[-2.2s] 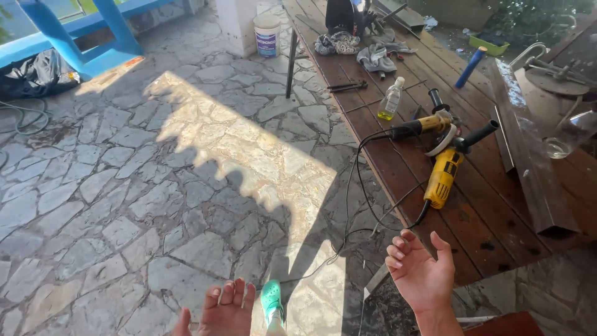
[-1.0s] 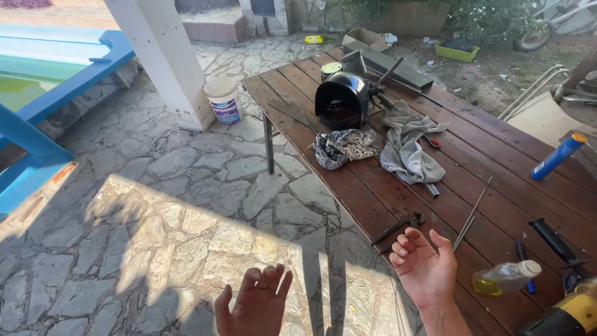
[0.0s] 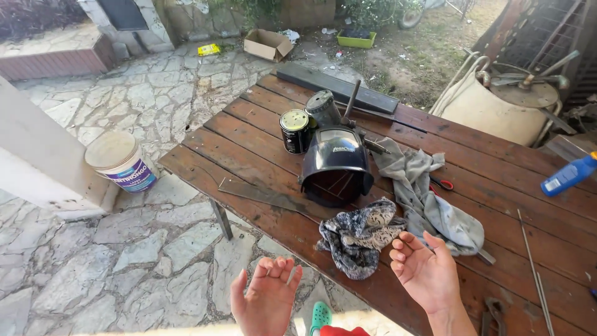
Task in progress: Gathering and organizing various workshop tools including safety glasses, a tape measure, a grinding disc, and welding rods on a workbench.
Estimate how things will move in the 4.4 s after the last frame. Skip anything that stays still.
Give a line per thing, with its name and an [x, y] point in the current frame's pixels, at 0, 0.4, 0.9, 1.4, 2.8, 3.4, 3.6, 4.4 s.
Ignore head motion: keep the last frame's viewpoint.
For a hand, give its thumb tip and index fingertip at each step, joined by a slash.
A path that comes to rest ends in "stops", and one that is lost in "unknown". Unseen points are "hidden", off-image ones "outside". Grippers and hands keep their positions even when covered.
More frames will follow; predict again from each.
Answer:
gray rag: [422, 198] [422, 198] [425, 204] [443, 231] [434, 226] stops
long welding rod: [545, 303] [545, 303] [545, 303] [545, 303] [545, 303] [545, 334] [550, 331] [490, 244]
left hand: [243, 271]/[268, 270] [231, 212]/[253, 209] [236, 162]/[253, 166] [248, 154]/[261, 163] [424, 218]/[444, 229] [429, 238]/[452, 249] [441, 240]/[462, 252] [496, 255]/[507, 255]
right hand: [424, 233]/[405, 236] [392, 176]/[384, 180] [405, 222]/[425, 220] [467, 267]/[478, 274] outside outside outside [560, 282]/[551, 277]

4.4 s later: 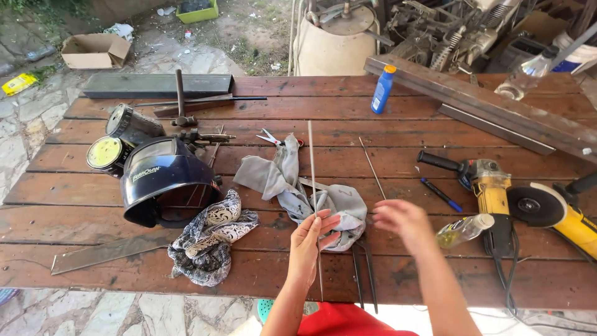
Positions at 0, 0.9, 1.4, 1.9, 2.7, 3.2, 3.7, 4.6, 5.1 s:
black and white patterned cloth: [211, 238] [211, 238] [211, 238] [211, 238] [204, 241] [288, 226] [299, 223] stops
dark blue welding helmet: [168, 182] [168, 182] [168, 182] [168, 182] [168, 182] [168, 182] [168, 182] [195, 193] [303, 131]
long welding rod: [315, 207] [322, 213] [329, 204] [277, 226] outside outside [31, 261] [38, 255] [68, 234]
short welding rod: [373, 170] [372, 186] [332, 168] [277, 197] hidden hidden hidden hidden hidden
left hand: [318, 219]/[330, 212] [317, 219]/[326, 219] [327, 215]/[336, 206] [289, 228]/[303, 223] [71, 333]/[83, 313] [57, 322]/[72, 304] [70, 268]/[83, 252] [74, 264]/[82, 250] [101, 244]/[110, 232]
right hand: [380, 210]/[376, 206] [377, 216]/[375, 214] [351, 244]/[351, 242] [313, 268]/[307, 259] [186, 275]/[194, 234] [287, 237]/[299, 218] [236, 212]/[248, 200] [193, 189]/[196, 176] [316, 134]/[319, 127]

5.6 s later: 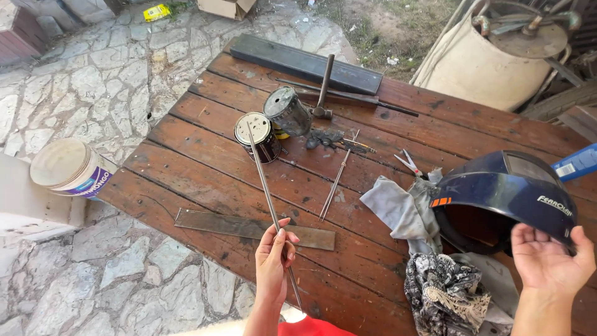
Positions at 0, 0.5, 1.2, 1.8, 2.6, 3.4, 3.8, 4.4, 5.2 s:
long welding rod: [275, 218] [258, 200] [225, 167] [275, 175] [310, 179] [328, 184] [335, 178] [319, 175] [313, 185]
bundle of welding rods: [338, 177] [338, 177] [333, 177] [353, 204] [319, 185] [337, 191] [349, 183] [334, 180] [323, 189]
rubber band: [344, 163] [344, 163] [340, 168] [376, 188] [337, 170] [352, 186] [373, 178] [376, 167] [399, 155]
left hand: [281, 231]/[289, 221] [262, 214]/[272, 205] [227, 179]/[238, 172] [276, 186]/[287, 185] [318, 193]/[320, 194] [332, 210]/[324, 216] [324, 204]/[325, 214] [314, 204]/[312, 211] [304, 205]/[302, 212]
right hand: [576, 229]/[561, 218] [343, 213]/[347, 211] [328, 194]/[328, 203] [334, 232]/[331, 228] [307, 229]/[305, 228] [332, 191]/[331, 193] [374, 166]/[372, 164] [355, 156]/[353, 152] [396, 146]/[398, 138]

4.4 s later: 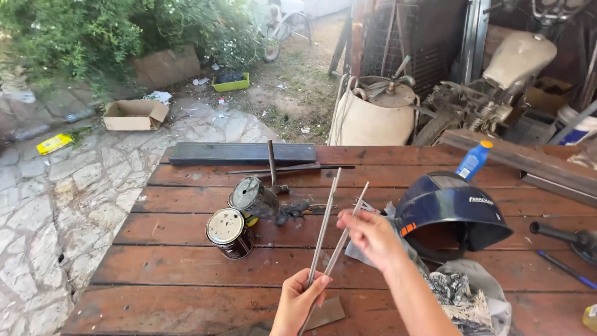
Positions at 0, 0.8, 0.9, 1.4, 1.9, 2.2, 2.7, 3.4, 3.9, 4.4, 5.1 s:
long welding rod: [319, 247] [318, 259] [316, 255] [315, 252] [334, 238] [332, 241] [352, 243] [374, 247] hidden hidden hidden
bundle of welding rods: [338, 247] [333, 259] [331, 253] [330, 250] [348, 240] [364, 240] [370, 243] [393, 240] [382, 255] [412, 281] outside
rubber band: [351, 222] [363, 205] [359, 204] [374, 188] [327, 230] stops
left hand: [326, 277]/[327, 285] [318, 282]/[319, 291] [316, 280]/[314, 289] [319, 273]/[317, 283] [342, 256]/[345, 262] [336, 248]/[347, 246] [361, 249]/[366, 242] [382, 260]/[389, 256] [377, 272]/[392, 279] [381, 297]/[363, 312] outside
right hand: [344, 219]/[339, 216] [374, 200]/[369, 193] [353, 226]/[343, 218] [385, 186]/[383, 178] [348, 232]/[343, 228] [367, 217]/[363, 212] [365, 225]/[364, 219] [393, 217]/[387, 210] [387, 239]/[373, 232] [451, 233]/[426, 232] outside

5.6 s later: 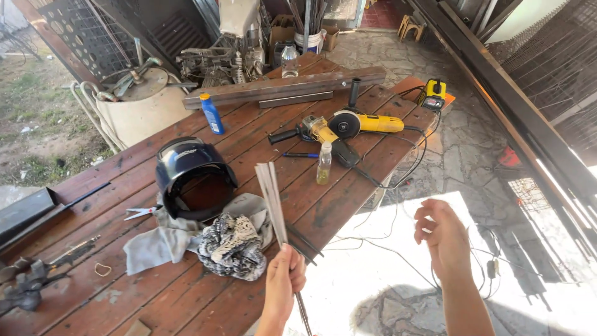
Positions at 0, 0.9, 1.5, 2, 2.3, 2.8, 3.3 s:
bundle of welding rods: [283, 241] [242, 204] [246, 196] [271, 173] [272, 149] [239, 171] [285, 174]
metal pincers: [302, 243] [302, 243] [295, 231] [309, 171] [298, 164] [250, 185] [290, 192]
left hand: [286, 245]/[290, 267] [247, 204]/[260, 220] [252, 198]/[268, 212] [274, 174]/[288, 189] [287, 166]/[304, 168] [235, 185]/[268, 177] [271, 180]/[303, 187]
right hand: [438, 204]/[424, 207] [302, 243]/[314, 235] [307, 247]/[311, 230] [316, 190]/[325, 185] [306, 192]/[317, 174] [273, 191]/[265, 186] [361, 176]/[350, 185]

